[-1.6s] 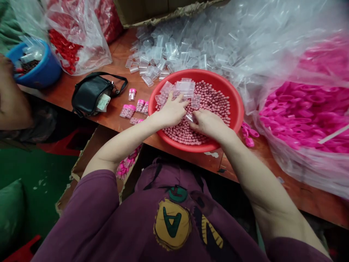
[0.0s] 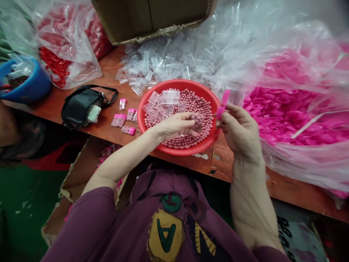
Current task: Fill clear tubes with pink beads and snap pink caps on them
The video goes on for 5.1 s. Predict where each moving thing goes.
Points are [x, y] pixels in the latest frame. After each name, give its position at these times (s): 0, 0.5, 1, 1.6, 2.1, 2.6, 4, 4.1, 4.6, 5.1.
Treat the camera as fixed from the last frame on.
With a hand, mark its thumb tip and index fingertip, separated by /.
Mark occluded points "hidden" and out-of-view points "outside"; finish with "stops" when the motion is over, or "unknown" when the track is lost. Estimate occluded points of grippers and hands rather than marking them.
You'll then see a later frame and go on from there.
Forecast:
clear plastic tube: [197, 124] [180, 127] [179, 133] [178, 131] [174, 124] [172, 125] [175, 126] [175, 126] [174, 126] [177, 129]
pink flip cap: [223, 105] [188, 113] [180, 122] [179, 120] [175, 114] [173, 116] [177, 116] [177, 116] [175, 116] [180, 118]
left hand: [198, 122]/[201, 120] [182, 129]/[187, 123] [184, 124]/[183, 130] [183, 124]/[184, 124] [185, 121]/[183, 119] [186, 120]/[183, 120] [178, 115]/[182, 124] [179, 115]/[184, 123] [183, 117]/[184, 119] [185, 121]/[188, 119]
right hand: [220, 114]/[222, 106] [198, 116]/[194, 110] [190, 126]/[185, 123] [190, 124]/[184, 122] [186, 117]/[180, 116] [184, 121]/[180, 120] [174, 138]/[181, 109] [173, 135]/[183, 108] [172, 135]/[182, 109] [184, 119]/[186, 116]

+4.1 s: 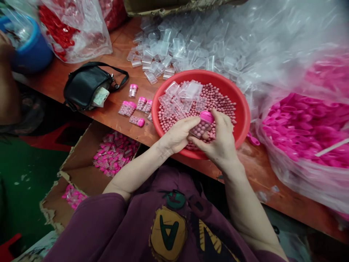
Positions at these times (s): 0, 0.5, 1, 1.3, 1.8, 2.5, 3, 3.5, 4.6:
clear plastic tube: [201, 128] [201, 129] [203, 132] [203, 132] [203, 132] [203, 132] [201, 134] [142, 102] [139, 95]
pink flip cap: [207, 116] [205, 117] [209, 120] [209, 120] [208, 119] [204, 121] [201, 124] [143, 98] [135, 98]
clear plastic tube: hidden hidden hidden hidden hidden hidden hidden [195, 130] [219, 122]
left hand: [206, 115]/[209, 125] [213, 119]/[210, 121] [213, 124]/[214, 120] [213, 122]/[213, 121] [210, 121]/[212, 120] [212, 126]/[210, 126] [207, 123]/[205, 117] [154, 98]/[159, 91] [222, 132]/[223, 123]
right hand: [191, 135]/[212, 107] [191, 136]/[210, 108] [211, 121]/[213, 117] [213, 120]/[215, 116] [211, 123]/[209, 119] [193, 134]/[203, 114] [192, 135]/[201, 114] [194, 134]/[194, 126] [258, 134]/[258, 128]

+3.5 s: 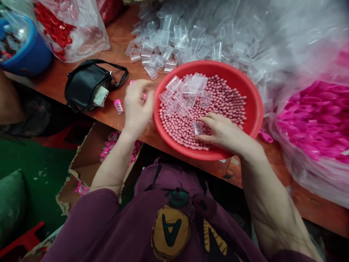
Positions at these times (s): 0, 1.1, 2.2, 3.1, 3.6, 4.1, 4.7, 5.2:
clear plastic tube: [142, 100] [139, 93] stops
pink flip cap: [144, 96] [135, 97] stops
clear plastic tube: [200, 128] [221, 118] [202, 123] [205, 127] [202, 125] [207, 131] [202, 126] [204, 126]
pink flip cap: hidden [284, 125] [205, 111] [210, 114] [204, 113] [212, 122] [206, 114] [207, 115]
left hand: [154, 96]/[159, 89] [229, 131]/[230, 120] [212, 121]/[211, 119] [221, 127]/[215, 123] [215, 125]/[213, 122] [223, 131]/[215, 129] [211, 113]/[209, 122] [213, 120]/[212, 117]
right hand: [198, 133]/[198, 124] [271, 131]/[272, 124] [215, 118]/[211, 115] [210, 124]/[210, 117] [212, 125]/[204, 116] [220, 113]/[210, 105] [194, 133]/[208, 107] [197, 132]/[207, 106]

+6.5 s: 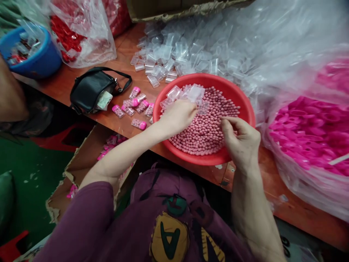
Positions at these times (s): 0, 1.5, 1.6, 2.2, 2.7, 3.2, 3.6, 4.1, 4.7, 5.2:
clear plastic tube: [201, 108] [215, 130] [215, 130] [201, 130] [201, 132] [199, 127] [201, 126] [200, 128] [206, 135] [200, 128]
pink flip cap: hidden hidden [268, 128] hidden hidden [208, 118] [207, 117] [207, 121] [217, 133] [206, 122]
left hand: [194, 108]/[193, 112] [220, 133]/[226, 131] [220, 131]/[224, 132] [212, 125]/[208, 132] [211, 126]/[208, 127] [213, 125]/[207, 121] [207, 121]/[204, 123] [209, 124]/[208, 126] [226, 137]/[213, 138] [208, 125]/[205, 129]

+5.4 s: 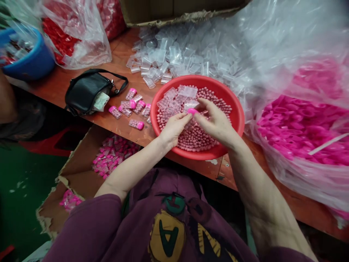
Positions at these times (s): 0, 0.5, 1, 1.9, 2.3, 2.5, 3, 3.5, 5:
clear plastic tube: [189, 120] [191, 124] [172, 114] [139, 97] stops
pink flip cap: [193, 111] [191, 115] [174, 107] [145, 94] stops
clear plastic tube: hidden hidden [201, 115] [212, 119] [218, 121] [215, 125] [203, 128] [202, 131] [203, 132]
right hand: [192, 113]/[191, 102] [185, 127]/[188, 116] [199, 117]/[198, 114] [254, 135]/[248, 126] [283, 133]/[280, 130] [279, 127]/[292, 128] [230, 134]/[231, 129] [214, 122]/[207, 120] [233, 129]/[238, 122]

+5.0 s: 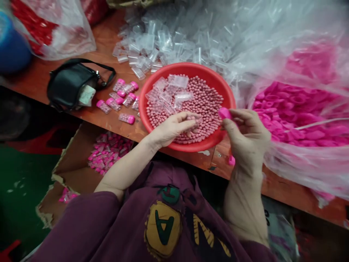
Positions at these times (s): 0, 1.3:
pink flip cap: [225, 114] [187, 109]
left hand: [201, 120]/[200, 118] [200, 109]/[192, 115]
right hand: [222, 119]/[227, 111] [180, 125]/[185, 103]

